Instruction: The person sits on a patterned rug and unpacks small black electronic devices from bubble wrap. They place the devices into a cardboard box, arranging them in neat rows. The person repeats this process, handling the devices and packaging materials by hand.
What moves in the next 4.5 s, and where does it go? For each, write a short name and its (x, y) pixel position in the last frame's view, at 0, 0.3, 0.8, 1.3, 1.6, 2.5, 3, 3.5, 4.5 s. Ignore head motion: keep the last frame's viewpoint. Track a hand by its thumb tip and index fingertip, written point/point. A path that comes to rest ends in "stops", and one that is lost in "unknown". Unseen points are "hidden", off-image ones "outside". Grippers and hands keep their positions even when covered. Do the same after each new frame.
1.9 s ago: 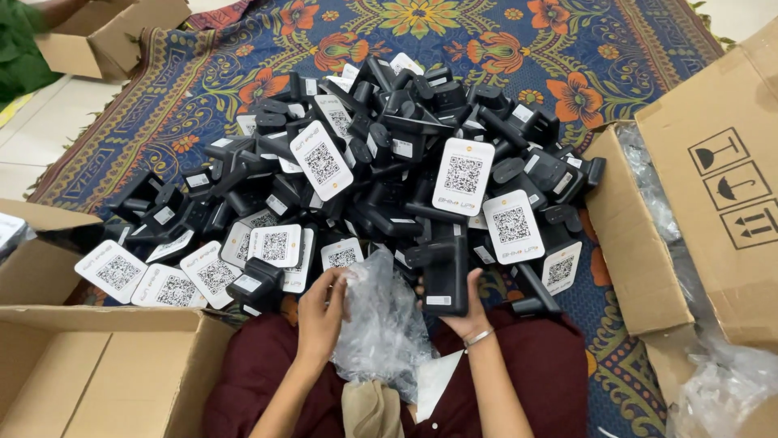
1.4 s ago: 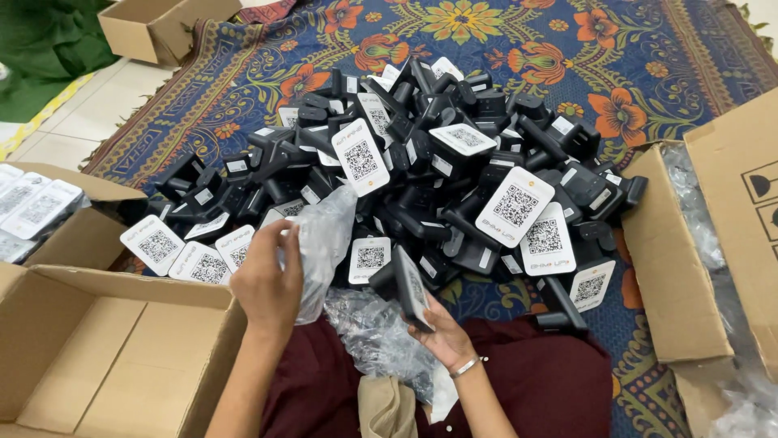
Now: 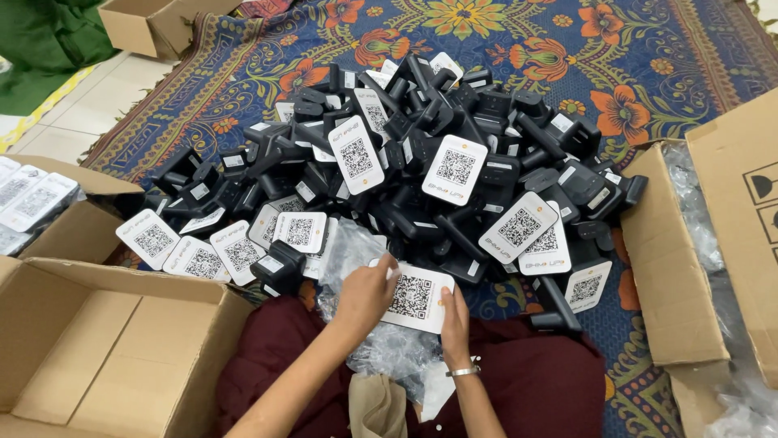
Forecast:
black device with white QR code face: (417, 298) (415, 281) (379, 281) (380, 316) (381, 340) (384, 330) (390, 322) (388, 326) (392, 339)
clear plastic bag: (353, 258) (361, 250) (370, 269) (389, 314) (378, 325) (391, 314) (397, 307) (397, 310) (394, 332)
left hand: (397, 271)/(391, 266) (397, 283)/(395, 278) (437, 308)/(434, 298) (406, 299)/(400, 289) (347, 294)/(345, 287) (358, 251)/(368, 244) (380, 273)/(386, 268) (358, 240)/(369, 228) (399, 328)/(407, 299)
right hand: (448, 289)/(433, 281) (449, 289)/(433, 283) (415, 309)/(413, 300) (402, 313)/(402, 303) (382, 345)/(390, 324) (431, 300)/(427, 302) (444, 289)/(440, 293) (416, 300)/(439, 271) (402, 307)/(418, 279)

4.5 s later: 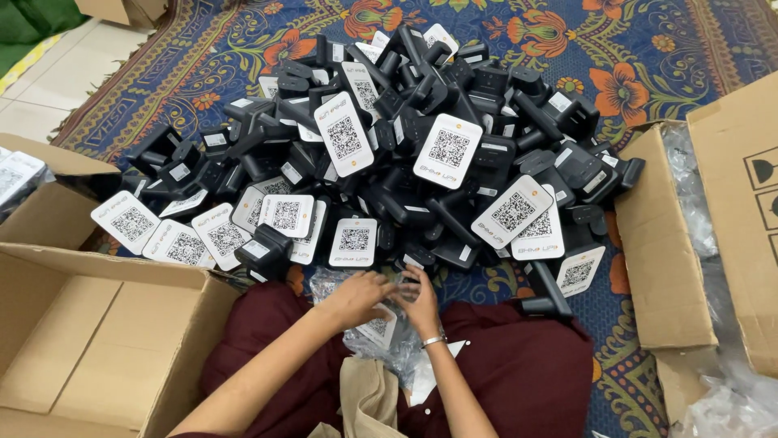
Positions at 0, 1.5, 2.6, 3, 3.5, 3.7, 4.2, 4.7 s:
black device with white QR code face: (379, 326) (139, 324) (189, 324) stops
clear plastic bag: (382, 319) (137, 316) (188, 324) (192, 317) stops
left hand: (385, 316)/(394, 287) (151, 334)/(158, 328) (205, 349)/(170, 328) (208, 293)/(198, 279) (372, 296)/(366, 279) (352, 294)/(343, 282) (359, 307)/(349, 298) (399, 325)/(375, 293)
right hand: (390, 294)/(406, 265) (113, 335)/(107, 294) (155, 327)/(172, 326) (266, 309)/(261, 283) (406, 299)/(410, 296) (405, 279)/(409, 276) (406, 298)/(404, 292) (413, 283)/(414, 278)

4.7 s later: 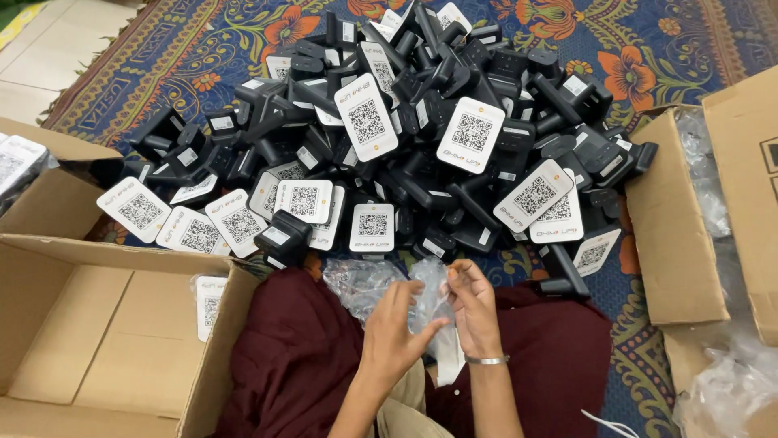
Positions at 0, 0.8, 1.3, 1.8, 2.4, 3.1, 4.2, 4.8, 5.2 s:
black device with white QR code face: hidden hidden hidden hidden hidden hidden (459, 216) (447, 268) (401, 298)
clear plastic bag: (428, 302) (394, 265) (420, 256) (430, 292) (377, 277) (420, 279) (382, 278) (397, 308) (371, 294)
left hand: (441, 317)/(414, 285) (390, 250)/(387, 242) (460, 333)/(474, 315) (463, 322)/(457, 302) (307, 221)/(312, 225) (462, 293)/(449, 280) (352, 263)/(352, 241) (386, 265)/(393, 232) (408, 306)/(426, 258)
right hand: (451, 274)/(450, 270) (429, 277)/(415, 262) (444, 241)/(419, 225) (396, 283)/(412, 224) (401, 340)/(421, 236) (443, 313)/(437, 281) (490, 233)/(482, 214) (493, 270)/(488, 243) (439, 304)/(450, 275)

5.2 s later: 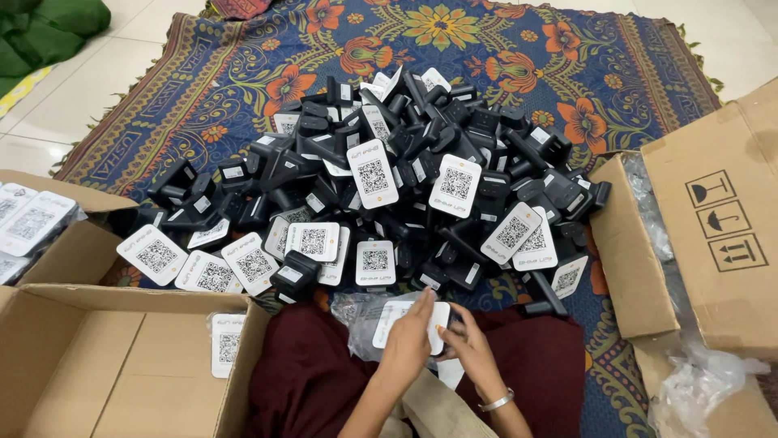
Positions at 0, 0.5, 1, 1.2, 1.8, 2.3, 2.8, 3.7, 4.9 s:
black device with white QR code face: (407, 326) (404, 316) (391, 338) (389, 338) (388, 337) (388, 339) (393, 333) (239, 309) (184, 336)
clear plastic bag: (383, 324) (390, 320) (391, 323) (396, 316) (397, 320) (393, 329) (395, 328) (242, 310) (183, 334)
left hand: (415, 332)/(428, 290) (437, 342)/(447, 294) (381, 328)/(377, 296) (378, 315)/(393, 294) (359, 281)/(358, 251) (401, 292)/(400, 282) (392, 321)/(403, 296) (229, 302)/(236, 290) (194, 347)/(170, 366)
right hand: (441, 329)/(449, 303) (425, 313)/(438, 314) (409, 315)/(393, 299) (414, 319)/(404, 303) (435, 308)/(462, 265) (408, 313)/(408, 300) (406, 297)/(406, 293) (284, 309)/(290, 274) (218, 365)/(221, 357)

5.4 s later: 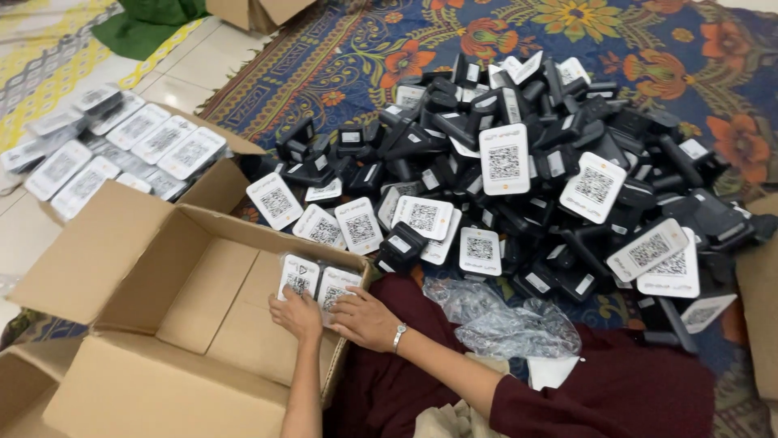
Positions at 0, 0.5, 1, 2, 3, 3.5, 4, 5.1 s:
black device with white QR code face: (298, 280) (314, 277) stops
clear plastic bag: (298, 277) (314, 275) stops
clear plastic bag: hidden (480, 312) (500, 277) (526, 296) (525, 305) (529, 305) (541, 304) (490, 291)
left hand: (306, 290)/(287, 289) (461, 311)/(457, 298) (472, 267)/(466, 263) (462, 256)/(464, 265) (449, 249)/(456, 253) (453, 252)/(455, 254) (479, 244)/(461, 234) (461, 282)/(458, 276)
right hand: (336, 329)/(333, 320) (496, 351)/(499, 323) (490, 334)/(494, 314) (580, 308)/(580, 298) (607, 300)/(597, 305) (626, 315)/(581, 285) (603, 341)/(586, 280) (498, 249)/(512, 246)

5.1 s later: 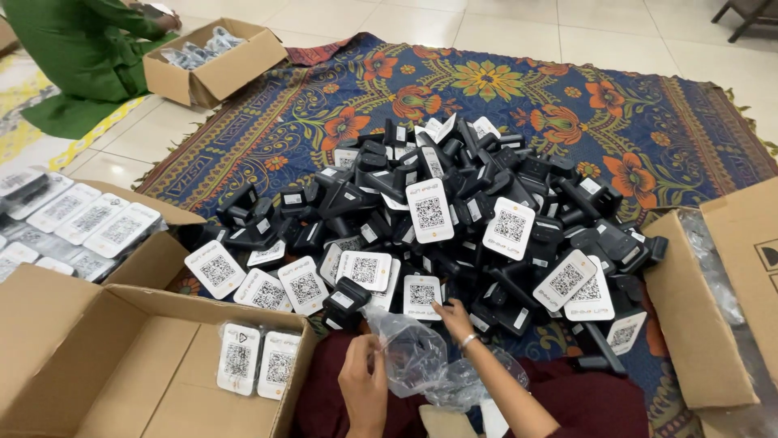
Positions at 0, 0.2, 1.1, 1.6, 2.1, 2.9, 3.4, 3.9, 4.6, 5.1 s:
black device with white QR code face: (422, 297) (411, 292) (463, 348) (510, 328) (472, 352) (443, 351) (423, 358) (435, 394) (435, 388) (431, 387)
clear plastic bag: (407, 353) (398, 353) (409, 362) (435, 349) (432, 350) (413, 333) (429, 350) (436, 375) (438, 358) (431, 368)
left hand: (379, 347)/(375, 342) (365, 350)/(362, 341) (385, 329)/(382, 332) (417, 317)/(411, 318) (431, 315)/(427, 318) (470, 341)/(462, 340) (479, 348)/(473, 347) (409, 357)/(415, 351) (389, 324)/(392, 302) (427, 339)/(424, 332)
right hand: (435, 299)/(449, 294) (416, 293)/(440, 283) (492, 334)/(482, 348) (544, 332)/(520, 335) (513, 345)/(492, 353) (478, 366)/(478, 344) (447, 365)/(453, 352) (429, 367)/(437, 367) (477, 336)/(480, 316) (446, 361)/(440, 350)

